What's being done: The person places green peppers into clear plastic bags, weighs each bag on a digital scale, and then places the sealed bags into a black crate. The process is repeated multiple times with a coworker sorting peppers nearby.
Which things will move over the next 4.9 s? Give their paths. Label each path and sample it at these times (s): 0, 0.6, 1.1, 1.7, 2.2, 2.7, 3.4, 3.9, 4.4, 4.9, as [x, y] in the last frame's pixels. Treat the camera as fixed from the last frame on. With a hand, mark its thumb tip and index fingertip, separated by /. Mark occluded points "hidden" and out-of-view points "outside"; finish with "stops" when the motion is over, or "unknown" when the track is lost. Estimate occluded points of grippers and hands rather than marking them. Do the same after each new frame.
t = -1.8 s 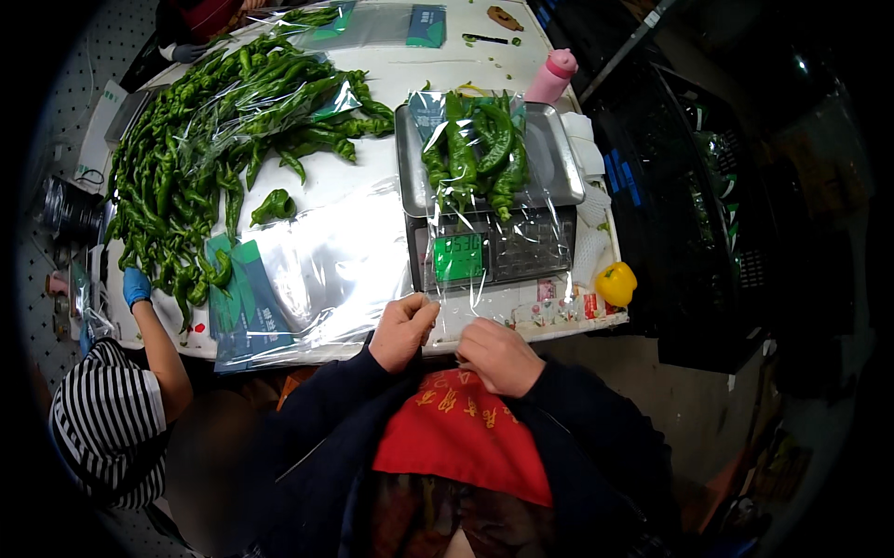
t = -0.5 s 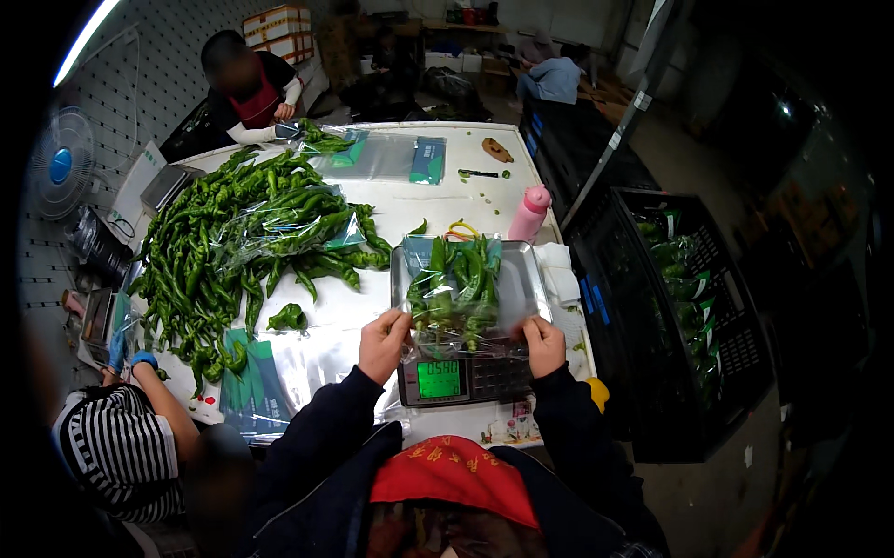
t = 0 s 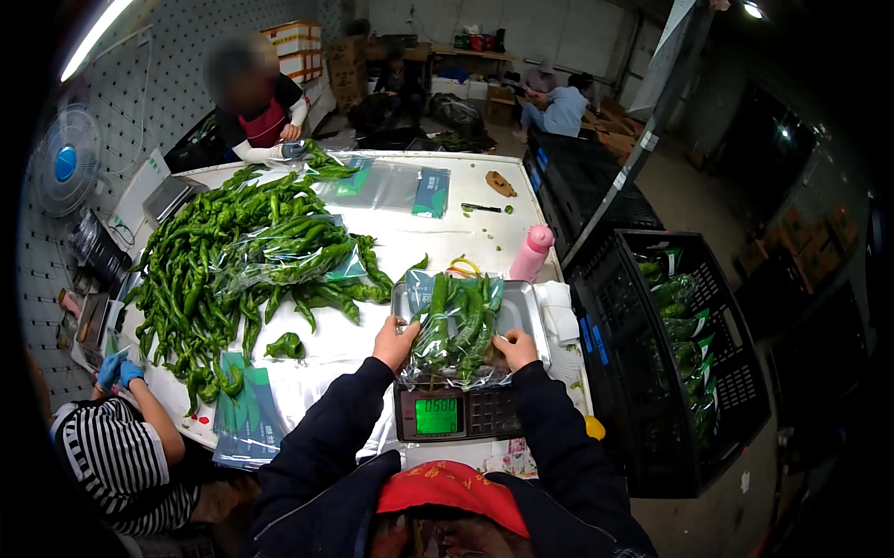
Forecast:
clear bag of green peppers: [454, 326] [484, 344] [664, 331] [670, 288] [665, 279] hidden hidden hidden hidden hidden
clear bag of green peppers: [291, 254] [291, 254] [291, 254] [291, 254] [291, 254] [291, 254] [300, 259] [316, 259] [461, 317] [465, 326]
left hand: [413, 323]/[405, 325] [425, 336]/[440, 329] [463, 356]/[476, 367] [457, 372]/[468, 379] [438, 397]/[447, 402] [385, 428]/[367, 416] [379, 426]/[375, 420] [382, 424]/[373, 420] [373, 425]/[364, 417] [460, 466]/[453, 430]
right hand: [495, 336]/[498, 343] [522, 361]/[510, 353] [685, 370]/[680, 356] [652, 318]/[650, 303] [632, 310]/[636, 293] [393, 363]/[390, 354] [268, 274]/[270, 297] [330, 242]/[326, 249] [490, 369]/[491, 381] [528, 442]/[521, 437]

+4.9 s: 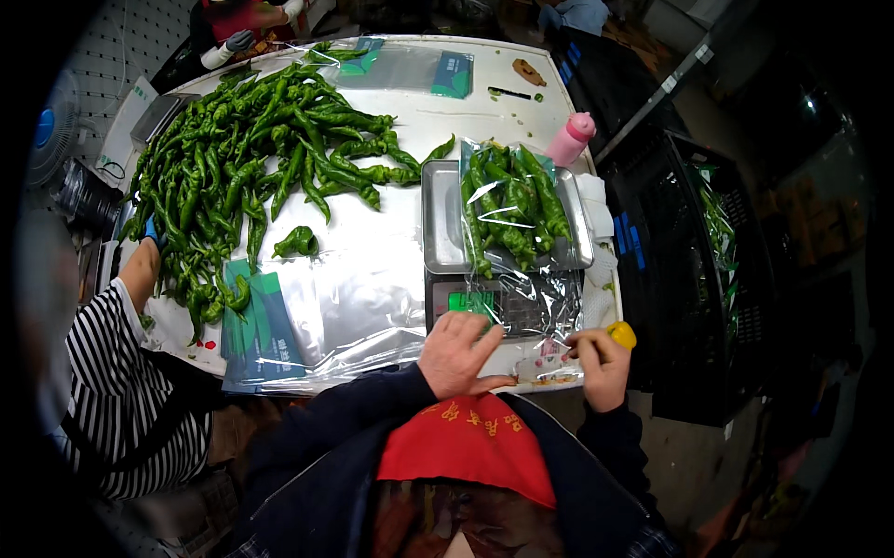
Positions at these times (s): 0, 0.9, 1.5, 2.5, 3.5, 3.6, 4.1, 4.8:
curved green pepper: hidden hidden hidden hidden hidden hidden [538, 255] [538, 277]
left hand: [506, 372]/[501, 329] [492, 327]/[480, 335] [500, 335]/[492, 334] [112, 454]/[145, 390] [431, 233]/[434, 236] [437, 235]/[439, 238] [488, 260]/[480, 247] [487, 235]/[460, 215]
right hand: [578, 345]/[572, 339] [496, 244]/[499, 216] [525, 267]/[525, 246] [521, 243]/[535, 223] [542, 237]/[549, 225] [545, 237]/[552, 226] [563, 281]/[563, 269] [564, 303]/[548, 304]

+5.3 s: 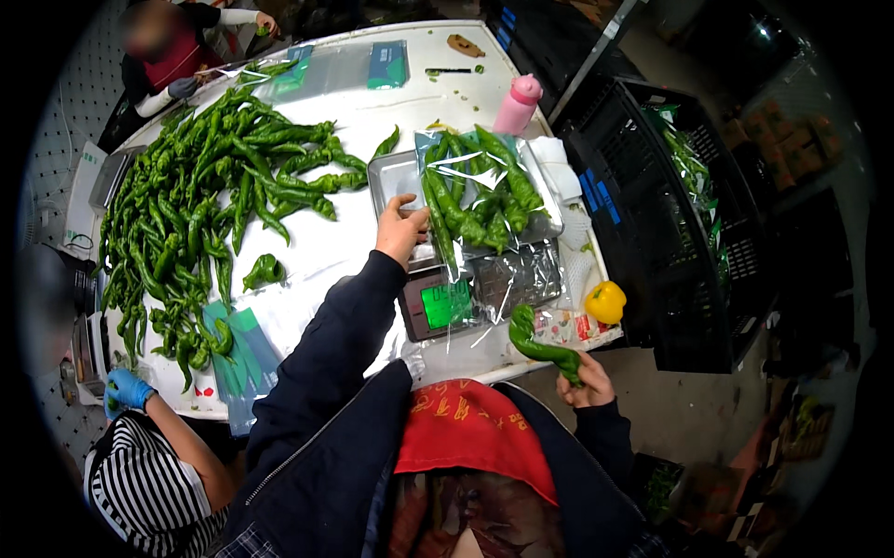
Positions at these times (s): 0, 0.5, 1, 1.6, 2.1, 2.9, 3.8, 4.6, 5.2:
curved green pepper: [539, 349] [604, 322] [566, 288] stops
long green pepper: [267, 213] [267, 213] [267, 213] [267, 213] [265, 210] [434, 321] [557, 376] [490, 210] [487, 221]
left hand: [426, 210]/[415, 200] [372, 287]/[374, 282] [379, 311]/[383, 309] [347, 263]/[343, 263] [303, 227]/[296, 220] [391, 339]/[407, 310] [508, 316]/[507, 318] [509, 326]/[518, 322] [514, 333]/[518, 329]
right hand: [584, 367]/[563, 359] [623, 352]/[615, 344] [569, 309]/[570, 306] [591, 314]/[586, 312] [602, 302]/[598, 306] [550, 310]/[555, 252] [585, 398]/[577, 378] [528, 232]/[519, 223] [509, 232]/[504, 222]

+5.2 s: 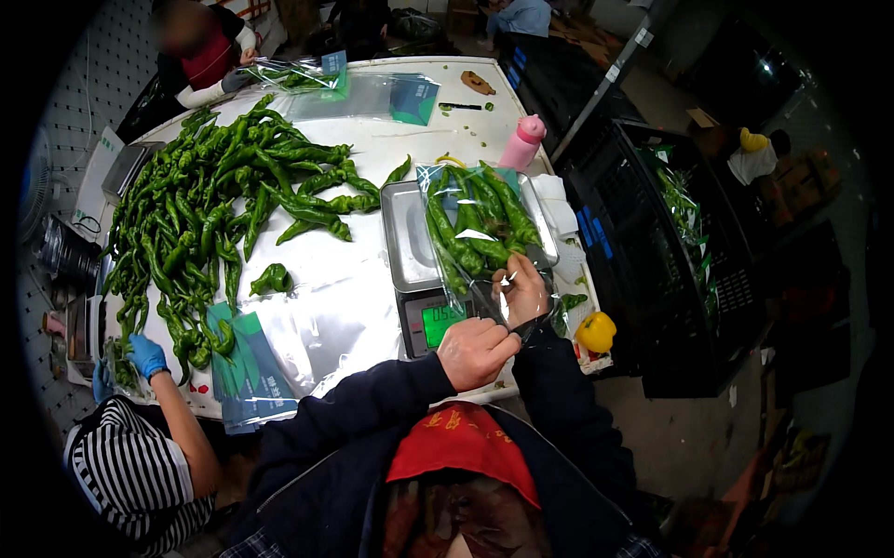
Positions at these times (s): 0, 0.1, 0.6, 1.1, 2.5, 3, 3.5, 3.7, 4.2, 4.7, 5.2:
long green pepper: [486, 246] [475, 235] [464, 220] hidden hidden hidden hidden hidden hidden hidden hidden
left hand: [507, 349]/[511, 345] [507, 350]/[512, 345] [485, 386]/[486, 359] [465, 313]/[461, 329] [451, 409]/[464, 413] [452, 366]/[448, 378] [448, 373]/[447, 385] [450, 374]/[446, 386] [446, 377]/[442, 391] [445, 349]/[456, 320] [439, 324]/[446, 313]
right hand: [506, 258]/[502, 250] [502, 254]/[496, 245] [526, 336]/[518, 334] [557, 287]/[550, 303] [454, 400]/[461, 393] [476, 417]/[480, 412] [498, 412]/[502, 404] [457, 407]/[462, 400] [591, 459]/[593, 455] [558, 353]/[567, 319] [546, 317]/[541, 300]

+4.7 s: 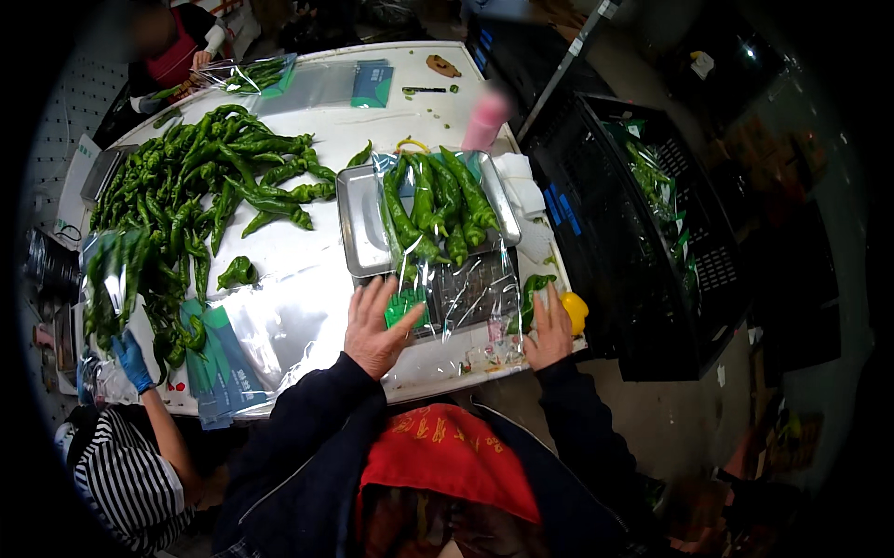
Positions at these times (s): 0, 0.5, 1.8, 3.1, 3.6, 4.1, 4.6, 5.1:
clear bag of green peppers: [437, 212] [440, 212] [442, 231] [634, 149] hidden hidden hidden hidden
clear bag of green peppers: [115, 286] [115, 286] [115, 286] [115, 286] [225, 210] [232, 216] [238, 218] [244, 127]
left hand: [404, 335]/[411, 305] [394, 310]/[401, 297] [376, 230]/[399, 227] [384, 271]/[400, 274] [280, 273]/[282, 272] [264, 297]/[266, 296] [197, 225]/[199, 232] [249, 105]/[255, 102]
right hand: [527, 337]/[533, 301] [508, 299]/[501, 281] [498, 247]/[485, 225] [640, 143]/[646, 134] [301, 189]/[301, 164] [209, 163]/[212, 174] [248, 182]/[251, 196] [321, 141]/[280, 169]

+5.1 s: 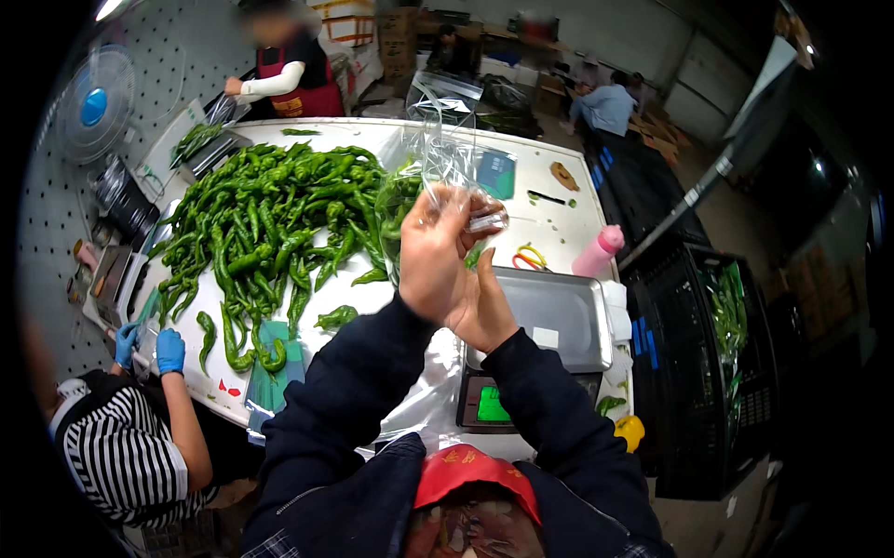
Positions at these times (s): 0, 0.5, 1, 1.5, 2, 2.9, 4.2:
clear bag of green peppers: [426, 209] [534, 316] [535, 327] [534, 327] stops
large long green pepper: hidden hidden hidden hidden hidden [554, 353] [566, 487]
left hand: [459, 204]/[465, 204] [523, 443]/[527, 441] [462, 383]/[464, 350] [459, 388]/[456, 386] [482, 427]/[471, 429] [515, 429]/[501, 434] [464, 488]/[467, 462]
right hand: [491, 249]/[437, 255] [581, 352]/[584, 330] [564, 407]/[584, 373] [550, 414]/[551, 387] [553, 468]/[555, 458] [553, 386]/[554, 367] [648, 452]/[638, 449]

